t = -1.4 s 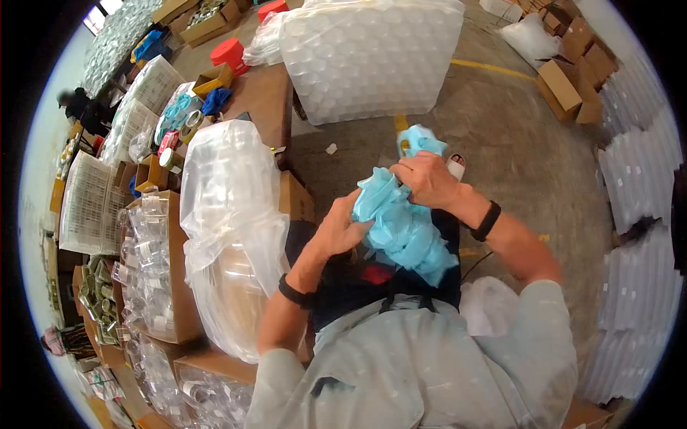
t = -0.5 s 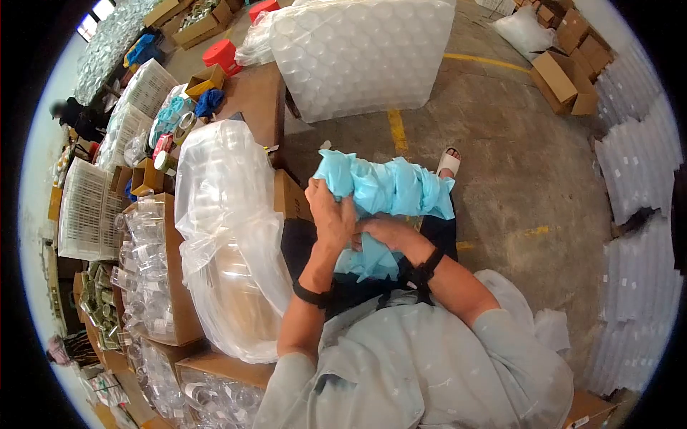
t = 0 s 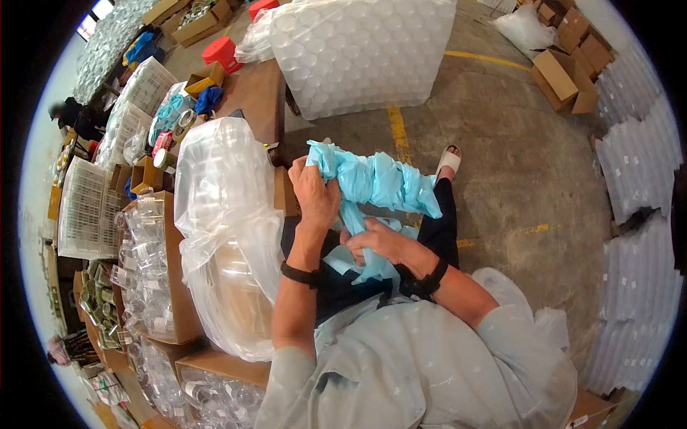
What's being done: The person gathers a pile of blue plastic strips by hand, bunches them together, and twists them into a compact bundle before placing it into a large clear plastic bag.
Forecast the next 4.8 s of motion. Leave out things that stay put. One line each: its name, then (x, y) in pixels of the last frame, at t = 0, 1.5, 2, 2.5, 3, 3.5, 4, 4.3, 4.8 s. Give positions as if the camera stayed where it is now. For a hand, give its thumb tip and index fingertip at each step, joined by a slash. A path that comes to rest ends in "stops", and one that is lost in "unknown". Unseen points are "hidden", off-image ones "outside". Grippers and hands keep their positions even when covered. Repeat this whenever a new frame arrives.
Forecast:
bundle of light blue plastic strips: (372, 181) (380, 194) (390, 170) (397, 167) (390, 166) (377, 152) (385, 191) (389, 200) (386, 188)
left hand: (328, 172)/(326, 154) (323, 187)/(321, 180) (334, 192)/(338, 161) (372, 197)/(367, 141) (364, 184)/(372, 136) (349, 149)/(360, 120) (351, 170)/(354, 157) (354, 209)/(374, 186) (345, 210)/(364, 157)
right hand: (350, 243)/(346, 240) (366, 218)/(369, 180) (377, 205)/(379, 199) (380, 192)/(377, 182) (381, 220)/(373, 215) (384, 220)/(371, 212) (403, 171)/(397, 165) (388, 166)/(388, 161) (384, 222)/(375, 214)

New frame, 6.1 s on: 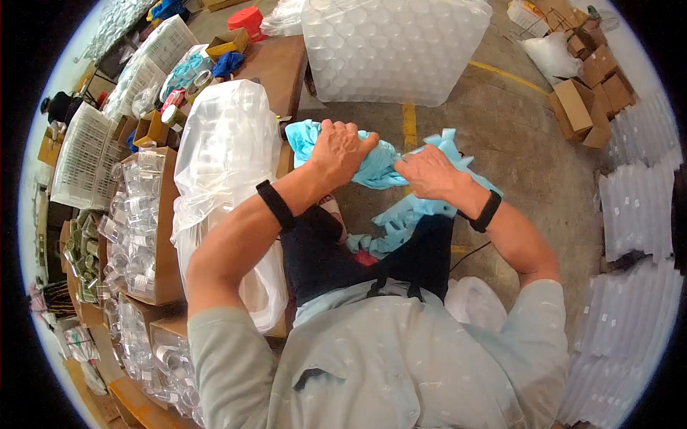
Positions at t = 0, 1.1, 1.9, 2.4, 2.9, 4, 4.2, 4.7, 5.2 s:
bundle of light blue plastic strips: (378, 164) (402, 195) (397, 160) (405, 155) (394, 144) (385, 155) (382, 159) (389, 187) (400, 262)
left hand: (348, 156)/(372, 135) (376, 208)/(390, 170) (371, 172)/(374, 139) (379, 169)/(386, 131) (368, 159)/(366, 123) (361, 166)/(365, 131) (358, 167)/(365, 134) (367, 177)/(374, 164) (361, 261)/(391, 236)
right hand: (416, 178)/(412, 173) (398, 223)/(387, 206) (412, 192)/(392, 189) (385, 203)/(379, 190) (394, 200)/(386, 190) (379, 221)/(377, 210) (385, 235)/(376, 220) (425, 189)/(422, 184) (398, 232)/(401, 224)

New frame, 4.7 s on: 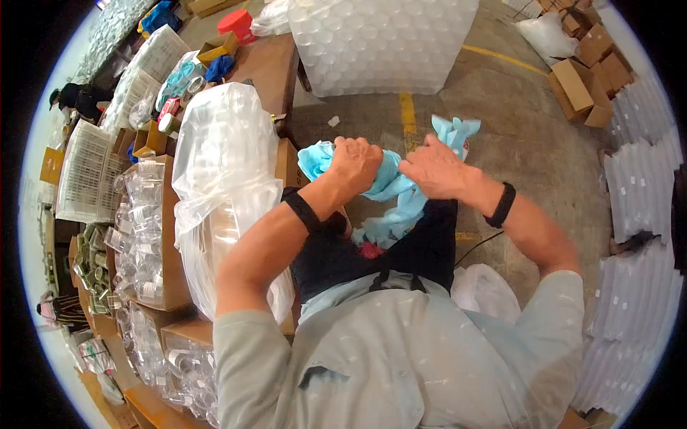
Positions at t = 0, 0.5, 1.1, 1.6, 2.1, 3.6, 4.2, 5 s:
bundle of light blue plastic strips: (384, 177) (399, 253) (386, 259) (398, 179) (401, 165) (386, 190) (413, 207) (366, 161)
left hand: (362, 169)/(368, 155) (359, 253)/(389, 226) (356, 289)/(361, 241) (373, 207)/(371, 168) (379, 189)/(373, 155) (363, 176)/(367, 169) (365, 224)/(388, 165) (347, 182)/(338, 143)
right hand: (421, 177)/(417, 171) (396, 222)/(398, 214) (381, 232)/(375, 220) (375, 212)/(366, 195) (382, 215)/(372, 196) (413, 171)/(411, 164) (395, 188)/(390, 177) (371, 224)/(372, 224)

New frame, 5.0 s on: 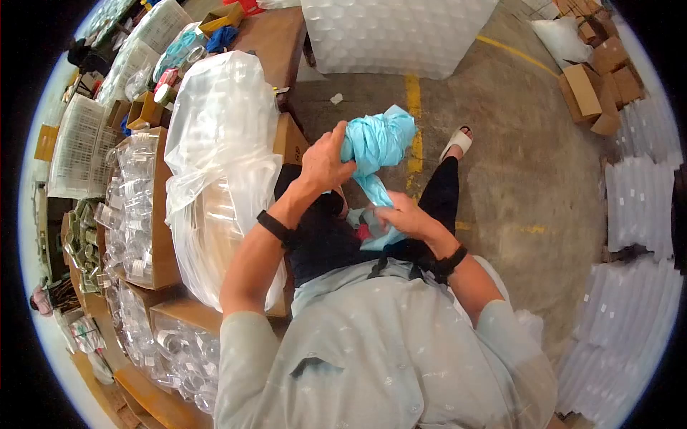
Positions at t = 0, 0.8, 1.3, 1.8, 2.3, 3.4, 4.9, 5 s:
bundle of light blue plastic strips: (374, 142) (378, 170) (366, 180) (359, 189) (360, 181) (356, 187) stops
left hand: (352, 162)/(346, 120) (367, 199)/(351, 161) (361, 204)/(345, 172) (358, 206)/(349, 176) (359, 200)/(348, 173) (356, 201)/(345, 171) stops
right hand: (375, 208)/(375, 208) (372, 194)/(371, 184) (373, 196)/(374, 182) (369, 194)/(369, 182) (369, 186)/(377, 174) (366, 185)/(365, 176) stops

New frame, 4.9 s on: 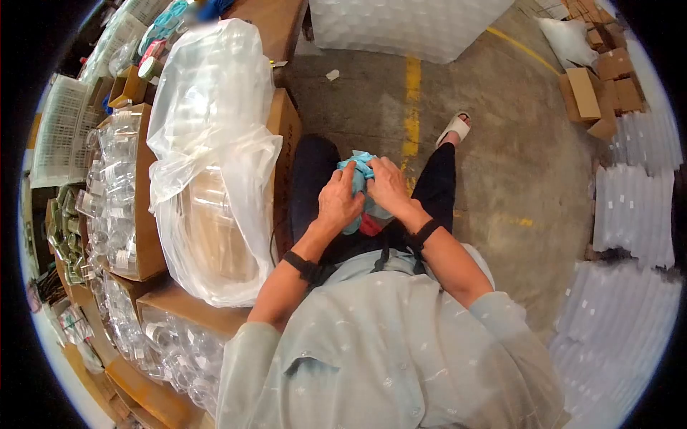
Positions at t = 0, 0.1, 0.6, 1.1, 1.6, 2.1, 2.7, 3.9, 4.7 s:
bundle of light blue plastic strips: (359, 175) (357, 176) (359, 169) (378, 145) (414, 133) (384, 160) (483, 201) (582, 280) (582, 280)
left hand: (358, 190)/(353, 159) (356, 192)/(352, 161) (360, 191)/(356, 160) (382, 181)/(381, 143) (410, 155)/(414, 113) (349, 144)/(355, 120) (351, 150)/(355, 134) (351, 149)/(353, 135) (360, 157)/(364, 140)
right hand: (372, 176)/(372, 162) (370, 176)/(371, 164) (370, 175)/(375, 159) (396, 160)/(403, 146) (425, 139)/(435, 122) (410, 153)/(406, 143) (511, 208)/(515, 203) (394, 219)/(393, 201) (414, 186)/(408, 177)

